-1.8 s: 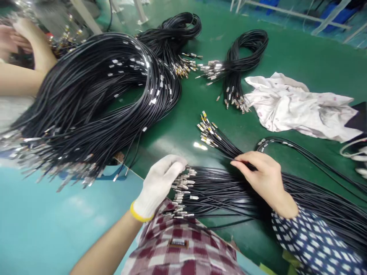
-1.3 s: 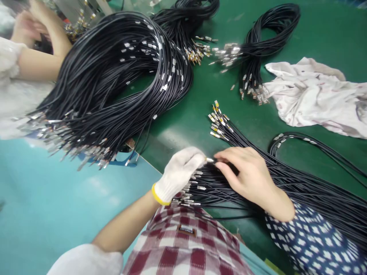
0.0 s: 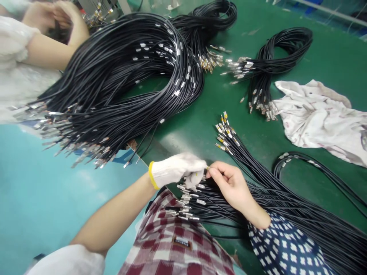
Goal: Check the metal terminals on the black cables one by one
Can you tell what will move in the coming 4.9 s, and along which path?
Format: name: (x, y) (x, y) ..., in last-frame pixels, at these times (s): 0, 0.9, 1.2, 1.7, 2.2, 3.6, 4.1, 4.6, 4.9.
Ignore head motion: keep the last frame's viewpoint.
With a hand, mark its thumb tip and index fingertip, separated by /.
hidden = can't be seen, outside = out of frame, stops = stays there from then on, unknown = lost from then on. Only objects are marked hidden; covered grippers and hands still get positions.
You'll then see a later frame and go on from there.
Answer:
black cable with metal terminal: (208, 168) (208, 169) (209, 168) (210, 164) (204, 168) (202, 170) (202, 170) (205, 164) (237, 162)
left hand: (211, 165)/(195, 183) (214, 162)/(198, 178) (214, 163)/(199, 178) (217, 159)/(201, 177) (223, 118)/(240, 146) (231, 128)/(242, 155) (230, 126)/(241, 155) (208, 118)/(221, 137) (213, 179)/(209, 184)
right hand: (209, 168)/(207, 180) (207, 169)/(206, 181) (208, 167)/(207, 180) (209, 164)/(209, 178) (204, 168)/(204, 181) (202, 166)/(203, 179) (202, 165)/(202, 178) (210, 179)/(204, 169) (236, 163)/(240, 165)

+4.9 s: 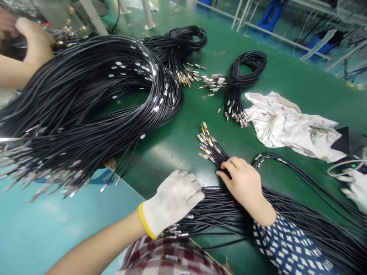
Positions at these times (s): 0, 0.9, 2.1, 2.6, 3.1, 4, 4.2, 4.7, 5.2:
black cable with metal terminal: hidden (208, 178) (199, 181) (199, 184) (199, 183) (201, 183) (200, 184) (198, 182) (214, 168)
left hand: (198, 189)/(196, 194) (203, 174)/(205, 182) (201, 178)/(190, 191) (202, 182)/(192, 193) (202, 179)/(191, 190) (203, 181)/(193, 190) (204, 181)/(193, 191) (198, 175)/(189, 186) (196, 179)/(198, 182)
right hand: (218, 169)/(222, 171) (209, 179)/(209, 190) (199, 181)/(201, 192) (198, 183)/(202, 196) (199, 183)/(201, 193) (199, 184)/(200, 195) (200, 184)/(199, 195) (197, 190)/(192, 194) (219, 169)/(220, 173)

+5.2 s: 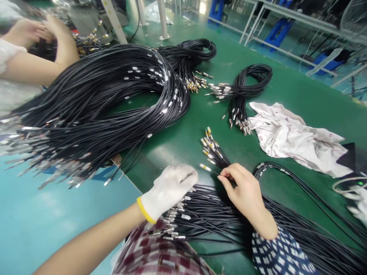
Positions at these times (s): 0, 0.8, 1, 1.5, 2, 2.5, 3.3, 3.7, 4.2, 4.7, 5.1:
black cable with metal terminal: hidden (203, 177) (202, 178) (202, 177) (203, 177) (204, 177) (205, 178) (204, 179) (203, 179) (218, 167) (225, 168)
left hand: (197, 181)/(199, 184) (198, 170)/(196, 181) (198, 171)/(196, 182) (201, 173)/(195, 184) (203, 173)/(196, 184) (206, 174)/(195, 185) (208, 176)/(198, 186) (209, 176)/(197, 186) (207, 176)/(195, 186) (204, 182)/(202, 183) (204, 189)/(197, 195)
right hand: (220, 174)/(221, 177) (203, 177)/(203, 188) (202, 178)/(203, 190) (201, 178)/(202, 190) (203, 177)/(204, 188) (204, 178)/(205, 190) (203, 178)/(206, 192) (204, 181)/(202, 190) (204, 180)/(203, 191) (214, 177)/(214, 174) (226, 169)/(227, 169)

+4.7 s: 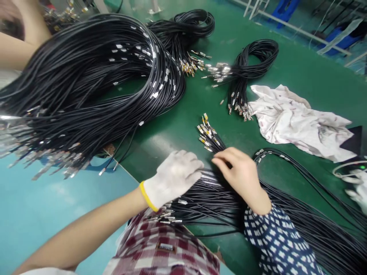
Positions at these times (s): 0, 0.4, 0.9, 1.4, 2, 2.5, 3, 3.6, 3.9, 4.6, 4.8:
black cable with metal terminal: (214, 154) (222, 155) hidden hidden hidden hidden hidden hidden hidden hidden hidden
black cable with metal terminal: hidden hidden (202, 168) (188, 164) stops
left hand: (199, 169)/(198, 170) (200, 177)/(194, 182) (187, 154)/(189, 162) (182, 158)/(183, 167) (184, 161)/(184, 171) (188, 161)/(184, 173) (192, 159)/(183, 173) (194, 161)/(182, 172) (196, 159)/(183, 172) (196, 159)/(181, 173) (195, 162)/(180, 172)
right hand: (210, 164)/(211, 161) (223, 156)/(224, 156) (214, 172)/(218, 173) (188, 165)/(190, 175) stops

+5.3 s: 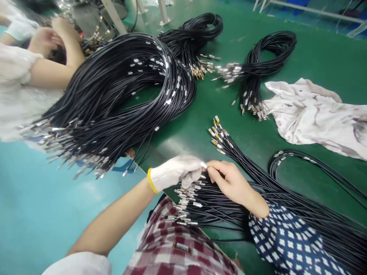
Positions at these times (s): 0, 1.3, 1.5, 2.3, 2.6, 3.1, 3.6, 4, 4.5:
black cable with metal terminal: hidden (215, 171) (209, 169) (203, 170) stops
left hand: (204, 165)/(193, 178) (199, 162)/(201, 169) (200, 162)/(202, 170) (200, 165)/(197, 174) (201, 163)/(196, 173) (205, 167)/(197, 179) (209, 166)/(195, 179) (209, 165)/(196, 178) (210, 164)/(200, 178)
right hand: (207, 167)/(203, 175) (227, 177)/(227, 176) (212, 171)/(211, 172) (205, 169)/(205, 177) (207, 170)/(206, 177) (206, 172)/(206, 181) (205, 171)/(208, 183) (203, 170)/(204, 182) (203, 169)/(205, 181)

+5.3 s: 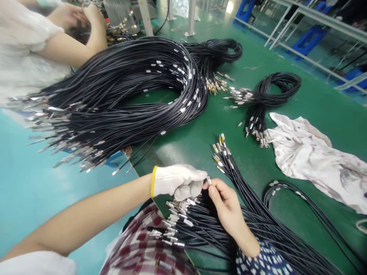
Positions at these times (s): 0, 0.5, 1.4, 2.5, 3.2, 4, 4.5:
black cable with metal terminal: (209, 181) (214, 180) (230, 192) hidden hidden hidden hidden
black cable with metal terminal: hidden hidden hidden (222, 188) (224, 189) (232, 180) (233, 177)
left hand: (212, 174)/(201, 188) (201, 173)/(203, 174) (205, 189)/(208, 189) (219, 185)/(215, 197) (221, 186)/(218, 196) (217, 208)/(217, 203) (208, 196)/(210, 191)
right hand: (209, 185)/(203, 191) (210, 186)/(203, 181) (239, 192)/(238, 197) (223, 189)/(221, 203) (226, 188)/(222, 202) (235, 181)/(237, 181) (239, 181)/(237, 179)

